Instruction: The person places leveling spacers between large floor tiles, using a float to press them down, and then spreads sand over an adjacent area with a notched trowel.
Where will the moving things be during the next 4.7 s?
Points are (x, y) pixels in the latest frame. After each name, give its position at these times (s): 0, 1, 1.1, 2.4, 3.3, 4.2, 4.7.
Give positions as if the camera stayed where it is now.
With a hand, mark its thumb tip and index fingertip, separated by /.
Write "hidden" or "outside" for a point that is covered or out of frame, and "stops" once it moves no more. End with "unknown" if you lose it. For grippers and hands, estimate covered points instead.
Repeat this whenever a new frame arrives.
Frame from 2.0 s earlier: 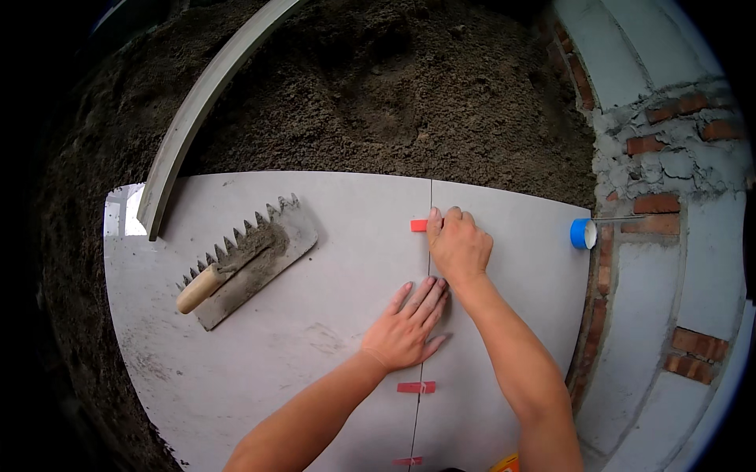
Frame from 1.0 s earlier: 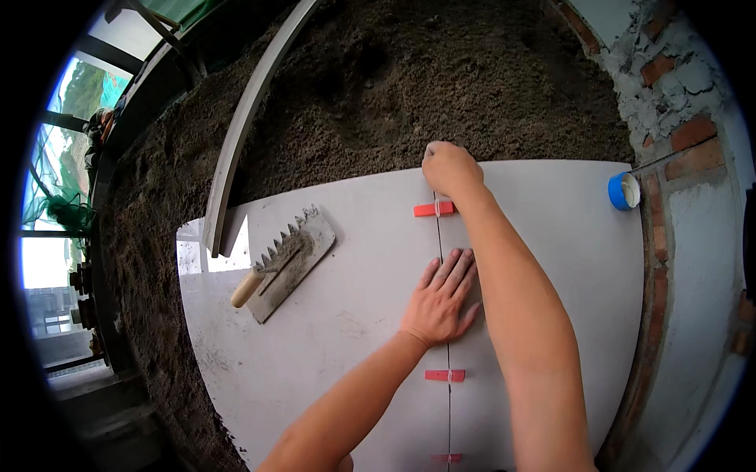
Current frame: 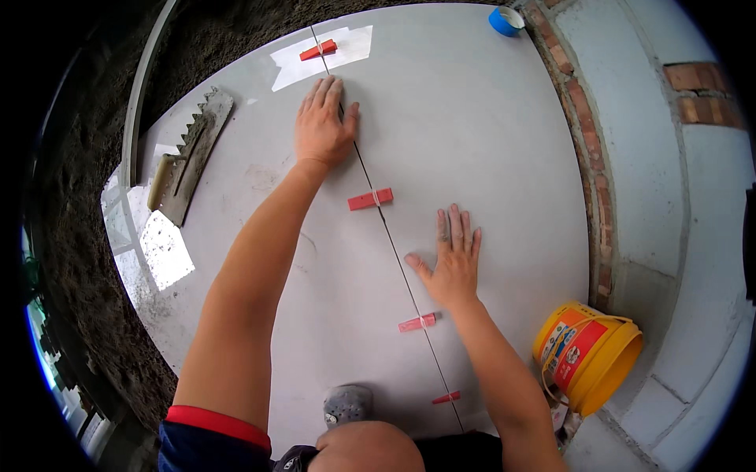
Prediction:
tiling float with white handle: hidden (529, 416) (529, 419) (495, 208) hidden (555, 188) (555, 188)
left hand: (351, 104)/(339, 79) (417, 272)/(426, 229) (411, 281)/(420, 237) (346, 318)/(335, 291) (308, 462)/(311, 461) (310, 468)/(301, 469) (251, 454)/(252, 451)
right hand: (407, 260)/(446, 212) (526, 429)/(507, 430) (525, 433)/(507, 436) (522, 239)/(516, 264) (321, 338)/(347, 322) (297, 428)/(301, 413) (198, 397)/(202, 396)

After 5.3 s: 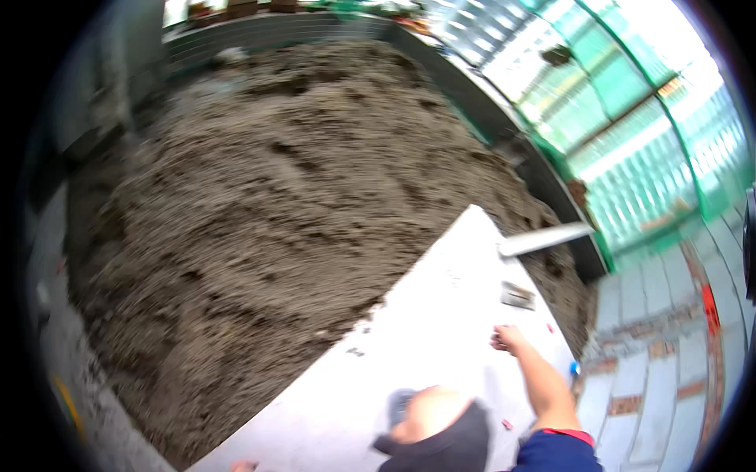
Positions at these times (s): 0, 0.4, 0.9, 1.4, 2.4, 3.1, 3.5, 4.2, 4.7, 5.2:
notched trowel with wooden handle: (517, 296) (517, 296) (522, 292) (278, 293) (193, 311) (189, 311) (185, 316) (184, 317) (185, 312) (194, 302)
crumpled white rag: hidden hidden hidden hidden hidden hidden hidden (113, 412) (147, 460) hidden
right hand: (500, 328)/(498, 333) (527, 311)/(516, 320) (509, 296)/(501, 298) (325, 241)/(329, 240) (306, 253)/(308, 238) (308, 256)/(309, 236) (307, 260)/(305, 239) (303, 262)/(301, 237) (300, 258)/(302, 235) (310, 255)/(308, 226)

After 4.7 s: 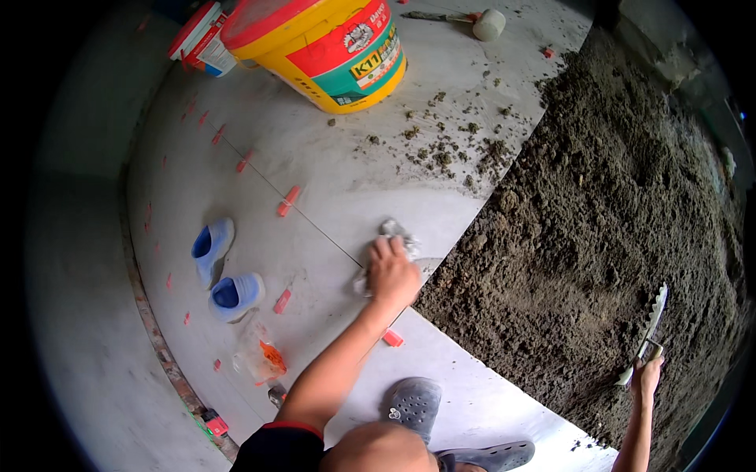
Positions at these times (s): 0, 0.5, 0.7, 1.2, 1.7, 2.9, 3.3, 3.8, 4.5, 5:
crumpled white rag: (392, 248) (334, 181) (282, 159) (528, 146) (431, 83) (618, 167) (294, 175) (612, 209) (511, 224) (426, 242)
left hand: (407, 265)/(395, 243) (336, 179)/(319, 156) (305, 147)/(289, 142) (520, 148)/(526, 133) (444, 84)/(421, 67) (606, 175)/(613, 157) (307, 172)/(296, 158) (598, 215)/(604, 198) (492, 228)/(486, 209) (422, 254)/(420, 235)
right hand: (640, 360)/(657, 356) (639, 362)/(660, 352) (637, 365)/(659, 359) (634, 368)/(652, 361) (648, 353)/(652, 356) (649, 347)/(652, 352) (648, 343)/(649, 349) (651, 339)/(655, 344) (653, 337)/(662, 339) (656, 335)/(665, 338)

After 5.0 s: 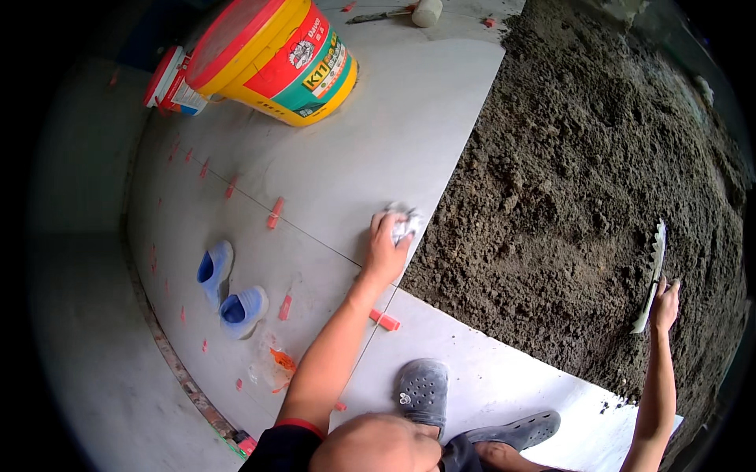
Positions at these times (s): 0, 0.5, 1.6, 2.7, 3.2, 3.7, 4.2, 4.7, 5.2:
notched trowel with wooden handle: (653, 277) (652, 276) (654, 279) (619, 240) (565, 252) (533, 233) (517, 265) (546, 280) (499, 328)
crumpled white rag: (402, 224) (417, 220) (375, 257) (353, 129) stops
left hand: (405, 238)/(398, 221) (405, 214)/(393, 196) (378, 261)/(360, 241) (396, 174)/(382, 151) (420, 176)/(406, 158) (430, 180)/(412, 161) (431, 180)/(415, 161) (432, 181)/(415, 161) (428, 186)/(415, 165)
right hand: (666, 278)/(677, 279) (663, 276)/(669, 281) (665, 281)/(671, 285) (611, 266)/(612, 270) (560, 261)/(563, 263) (526, 259)/(531, 259) (512, 304)/(512, 297) (568, 321)/(580, 307) (508, 313)/(528, 322)

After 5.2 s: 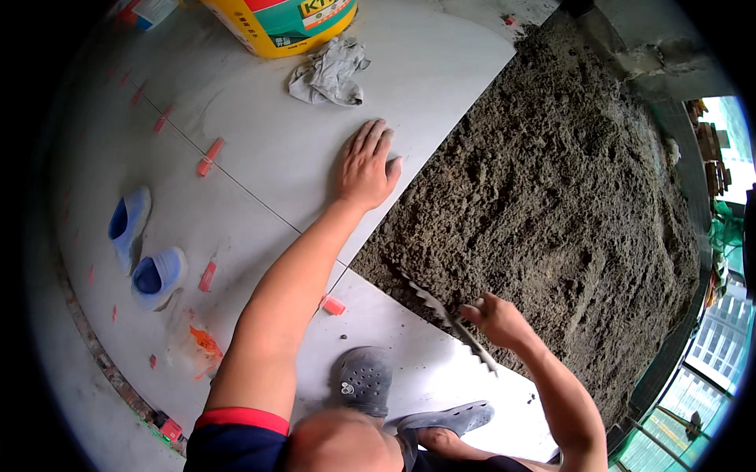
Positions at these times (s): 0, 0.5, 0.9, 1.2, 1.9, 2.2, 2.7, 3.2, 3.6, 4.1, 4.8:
notched trowel with wooden handle: (451, 322) (449, 328) (443, 334) (561, 361) (564, 344) (549, 297) (558, 302) (575, 336) (593, 367) (590, 385) (555, 327)
left hand: (398, 160)/(390, 133) (354, 171)/(352, 162) (352, 333)/(354, 333) (405, 306)/(420, 286) (395, 150)/(396, 140) (420, 142)/(417, 138) (417, 144)/(410, 134) (424, 143)/(415, 131) (425, 137)/(415, 124) (400, 119)/(394, 107) (425, 136)/(416, 121)
right hand: (464, 309)/(480, 319) (466, 320)/(484, 332) (467, 322)/(490, 328) (560, 345)/(573, 357) (547, 356)/(548, 349) (544, 307)/(544, 305) (546, 310)/(548, 311) (557, 330)/(558, 334) (577, 364)/(576, 366) (577, 394)/(577, 395) (563, 334)/(559, 341)

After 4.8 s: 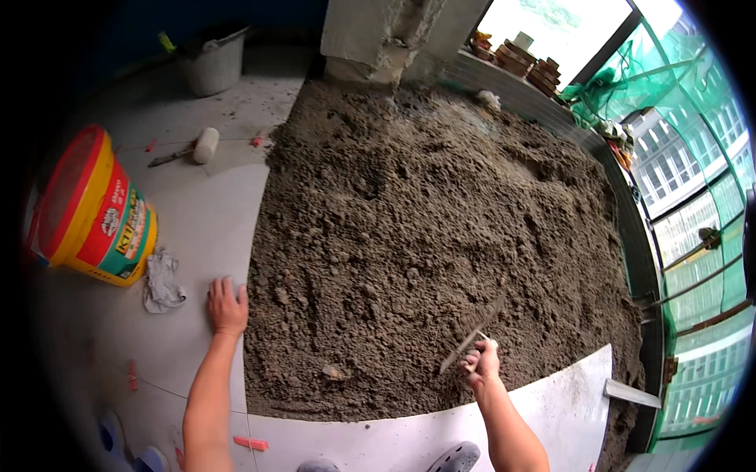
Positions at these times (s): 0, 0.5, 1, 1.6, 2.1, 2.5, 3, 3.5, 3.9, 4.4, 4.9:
notched trowel with wooden handle: (468, 342) (475, 265) (427, 239) (425, 160) (393, 144) (247, 196) (262, 149) (307, 148) (313, 147) (332, 140) (374, 195)
left hand: (241, 288)/(229, 281) (243, 285)/(226, 265) (238, 275)/(219, 253) (249, 272)/(230, 250) stops
right hand: (481, 341)/(483, 349) (481, 261)/(482, 268) (424, 254)/(426, 252) (411, 177)/(416, 182) (382, 160)/(389, 162) (253, 184)/(258, 197) (281, 140)/(277, 153) (321, 137)/(318, 147) (301, 146)/(305, 163) (321, 154)/(329, 169) (365, 230)/(375, 227)

